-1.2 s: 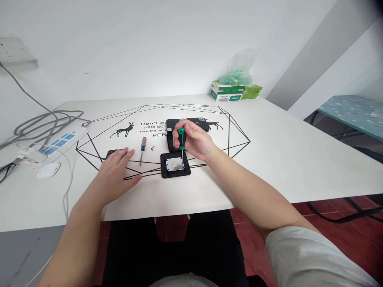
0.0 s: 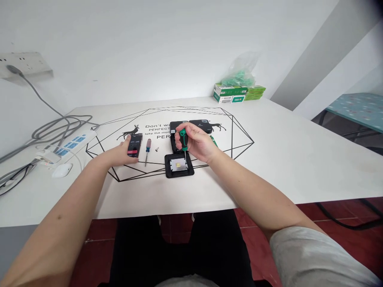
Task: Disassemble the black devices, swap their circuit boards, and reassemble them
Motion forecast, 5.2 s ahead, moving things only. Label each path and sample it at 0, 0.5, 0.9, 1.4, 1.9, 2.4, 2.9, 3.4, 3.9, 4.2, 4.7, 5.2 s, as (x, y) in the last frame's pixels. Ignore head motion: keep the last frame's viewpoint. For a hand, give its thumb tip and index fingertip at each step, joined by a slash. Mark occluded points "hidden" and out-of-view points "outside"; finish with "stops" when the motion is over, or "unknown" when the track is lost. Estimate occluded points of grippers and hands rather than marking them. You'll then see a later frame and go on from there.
green-handled screwdriver: (184, 141) (185, 144) (186, 140) (186, 141) (186, 141) (185, 140) (185, 141) (187, 140) (184, 140) (185, 134) (193, 130) (203, 125)
right hand: (186, 126)/(179, 131) (184, 133)/(182, 135) (187, 132)/(183, 133) (185, 133)/(183, 132) (187, 133)/(183, 132) (186, 131)/(181, 131) (184, 134)/(183, 131) (183, 133)/(185, 131) (180, 135)/(178, 126) (181, 130)/(183, 118) (189, 121)/(194, 111) (201, 116)/(205, 107)

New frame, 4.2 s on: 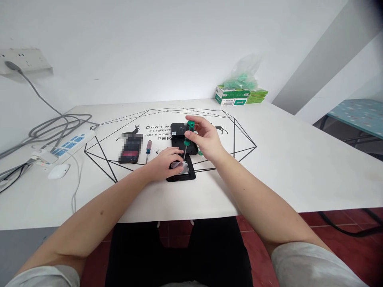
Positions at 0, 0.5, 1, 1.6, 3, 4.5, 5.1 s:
green-handled screwdriver: (188, 137) (195, 133) (205, 127) (231, 148) (228, 144) stops
silver metal plate with yellow pad: (181, 167) (181, 167) (181, 167) (181, 167) (176, 166) (195, 166) (198, 166)
left hand: (181, 168)/(183, 165) (186, 166)/(187, 169) (182, 162)/(181, 165) (158, 151)/(157, 153) (170, 176)/(167, 168) (169, 177)/(167, 167) (170, 163)/(170, 155)
right hand: (183, 133)/(185, 120) (192, 124)/(197, 113) (204, 118)/(208, 109) (221, 142)/(221, 135) (177, 177)/(176, 166) (198, 171)/(195, 160) (199, 135)/(205, 128)

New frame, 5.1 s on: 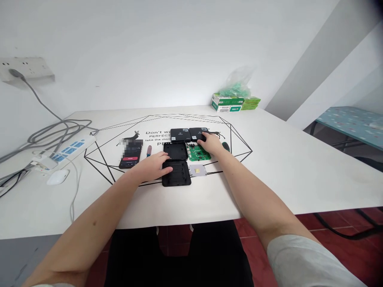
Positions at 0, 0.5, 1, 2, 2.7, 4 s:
green circuit board: (198, 152) (198, 152) (198, 152) (200, 145) (172, 152) (176, 151)
left hand: (171, 167)/(170, 160) (169, 166)/(169, 160) (168, 167)/(169, 160) (168, 164)/(168, 160) (170, 159)/(170, 153) (169, 159)/(169, 152)
right hand: (199, 140)/(203, 133) (198, 140)/(201, 134) (198, 139)/(197, 134) (203, 145)/(203, 146) (176, 159)/(176, 160) (184, 157)/(188, 158)

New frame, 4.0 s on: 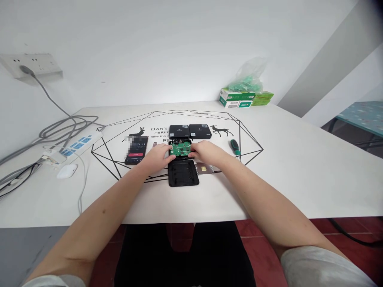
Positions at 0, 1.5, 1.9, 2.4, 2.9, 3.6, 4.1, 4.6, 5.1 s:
silver metal plate with yellow pad: (205, 169) (205, 169) (205, 169) (203, 166) (202, 161) (181, 169) stops
left hand: (173, 156)/(174, 149) (174, 158)/(173, 155) (170, 172)/(170, 147) (177, 183)/(172, 169) (177, 182)/(174, 168) (175, 179)/(174, 169) (176, 179)/(174, 169) (167, 162)/(168, 157) (159, 153)/(162, 156)
right hand: (189, 154)/(193, 156) (189, 158)/(192, 156) (195, 165)/(198, 154) (208, 176)/(207, 163) (207, 170)/(206, 158) (181, 179)/(186, 170) (181, 180)/(186, 170) (183, 166)/(185, 159) (226, 147)/(232, 145)

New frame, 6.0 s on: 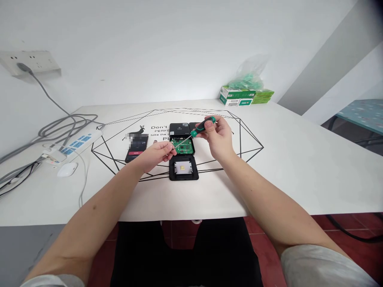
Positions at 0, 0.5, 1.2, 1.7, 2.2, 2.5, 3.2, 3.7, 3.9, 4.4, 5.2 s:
green-handled screwdriver: (199, 129) (198, 129) (198, 130) (198, 130) (183, 139) (178, 143) (179, 144) (168, 144) (170, 139) (174, 139) (176, 140)
left hand: (175, 145)/(173, 154) (176, 146)/(172, 154) (177, 147)/(172, 155) (179, 153)/(174, 159) (174, 161)/(175, 165) (174, 163)/(174, 166) (172, 162)/(173, 165) (173, 163)/(175, 165) (172, 161)/(175, 162) (175, 172)/(178, 151) (173, 170)/(171, 148)
right hand: (206, 119)/(207, 119) (204, 121)/(205, 121) (203, 124)/(204, 120) (203, 124)/(202, 116) (181, 138)/(184, 127) (174, 142)/(172, 130) (170, 144)/(177, 135) (169, 136)/(164, 134) (163, 138)/(167, 133) (178, 133)/(176, 128) (173, 140)/(171, 131)

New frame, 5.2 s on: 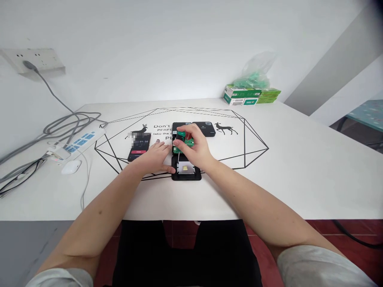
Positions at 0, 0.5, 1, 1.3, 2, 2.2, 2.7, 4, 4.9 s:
left hand: (175, 170)/(174, 147) (175, 170)/(172, 150) (174, 168)/(170, 149) (171, 161)/(169, 148) (163, 153)/(165, 151) (168, 153)/(168, 143) (171, 158)/(169, 146) (164, 151)/(167, 154) (165, 150)/(166, 154)
right hand: (176, 140)/(175, 131) (179, 138)/(179, 132) (183, 134)/(178, 130) (181, 136)/(181, 129) (179, 138)/(181, 131) (177, 139)/(179, 130) (177, 138)/(178, 129) (175, 142)/(178, 131) (174, 146)/(172, 130)

